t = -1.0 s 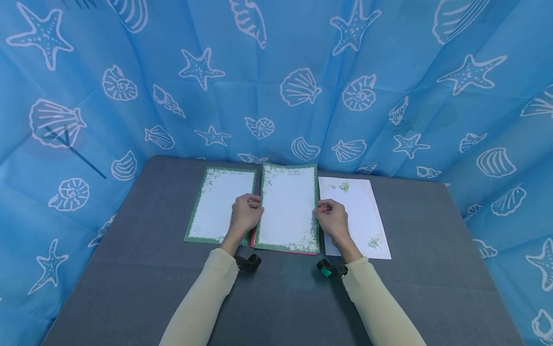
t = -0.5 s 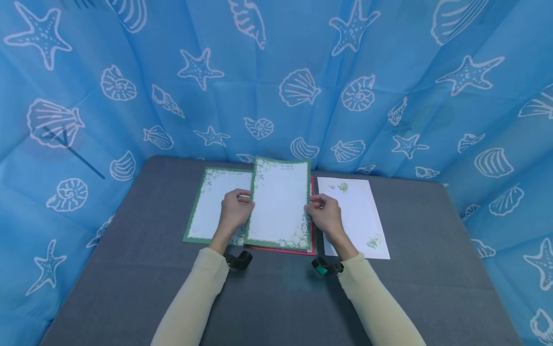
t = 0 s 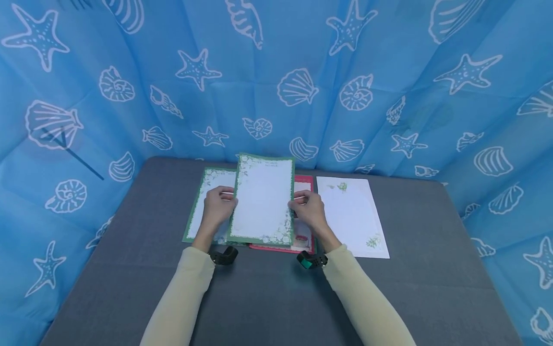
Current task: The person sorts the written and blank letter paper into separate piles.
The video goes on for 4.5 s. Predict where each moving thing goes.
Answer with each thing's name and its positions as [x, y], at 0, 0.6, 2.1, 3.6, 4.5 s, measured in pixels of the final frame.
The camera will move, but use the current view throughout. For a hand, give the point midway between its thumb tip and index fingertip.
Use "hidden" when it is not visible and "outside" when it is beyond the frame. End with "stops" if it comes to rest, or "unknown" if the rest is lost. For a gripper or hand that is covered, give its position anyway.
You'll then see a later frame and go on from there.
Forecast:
green-bordered letter paper: [263, 200] [246, 198] [223, 203] stops
left hand: [242, 195] [224, 192] [201, 198] [203, 197] [241, 197]
right hand: [296, 199] [278, 198] [254, 203] [255, 206] [277, 202]

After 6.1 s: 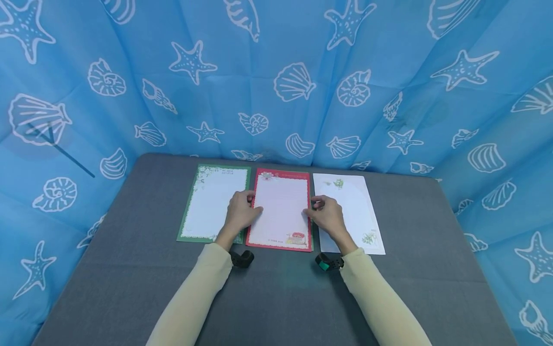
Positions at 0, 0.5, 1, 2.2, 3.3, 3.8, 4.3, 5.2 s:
red-bordered letter paper: [281, 209] [281, 208] [282, 209] [305, 206] [341, 210] [347, 212] stops
left hand: [264, 200] [265, 201] [263, 200] [284, 197] [318, 205] [324, 209] stops
right hand: [314, 205] [314, 205] [313, 202] [337, 201] [372, 205] [380, 208] stops

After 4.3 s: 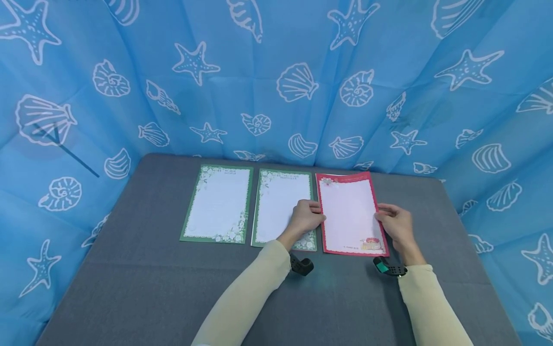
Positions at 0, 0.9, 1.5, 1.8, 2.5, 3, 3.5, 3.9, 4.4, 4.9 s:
left hand: [329, 211] [328, 208] [309, 203] [299, 201] [277, 199] [270, 199] [268, 201] [267, 198] stops
right hand: [383, 210] [382, 211] [358, 206] [342, 206] [317, 206] stops

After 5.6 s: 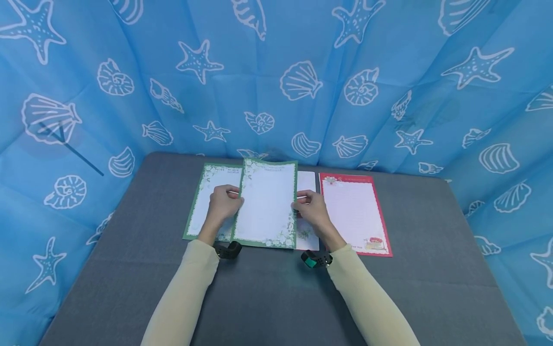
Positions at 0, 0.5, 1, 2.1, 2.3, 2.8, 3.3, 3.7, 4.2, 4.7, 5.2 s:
green-bordered letter paper: [267, 204] [248, 202] [234, 201] [221, 200] stops
left hand: [247, 194] [228, 194] [214, 193] [200, 192] [200, 192] [200, 195] [199, 194] [201, 192] [221, 192] [240, 195] [254, 198]
right hand: [299, 199] [280, 200] [266, 199] [255, 199] [255, 199] [256, 198] [256, 199] [256, 199] [261, 197] [273, 196] [287, 199]

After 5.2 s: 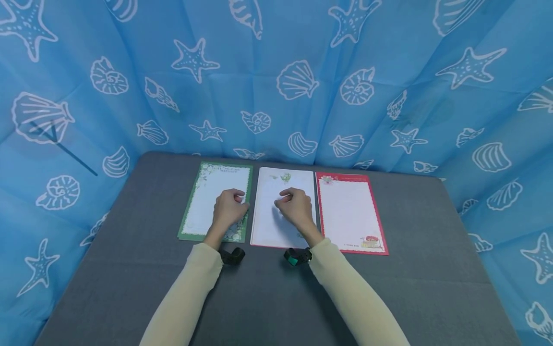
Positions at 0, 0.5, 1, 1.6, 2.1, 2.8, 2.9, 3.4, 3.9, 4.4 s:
left hand: [251, 198] [258, 202] [262, 203] [264, 204] [262, 206] [262, 204] [262, 203] [263, 202] [262, 201] [269, 198]
right hand: [283, 198] [297, 201] [311, 204] [317, 205] [316, 206] [315, 203] [316, 203] [315, 201] [317, 201] [326, 199]

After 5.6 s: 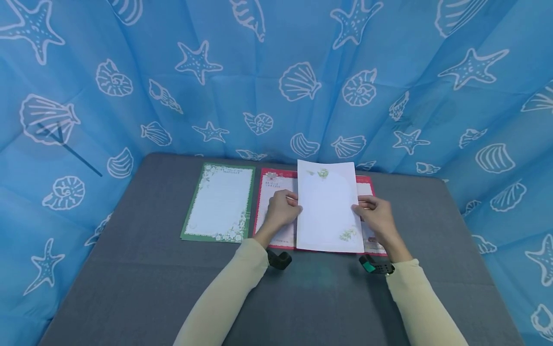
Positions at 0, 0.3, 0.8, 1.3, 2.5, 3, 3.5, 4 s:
white letter paper with green motifs: [328, 206] [337, 209] [349, 211] stops
left hand: [305, 203] [315, 205] [325, 207] [330, 209] [331, 210] [332, 211] [331, 211] [326, 206]
right hand: [361, 203] [370, 205] [382, 208] [386, 210] [385, 211] [385, 212] [386, 213] [389, 208]

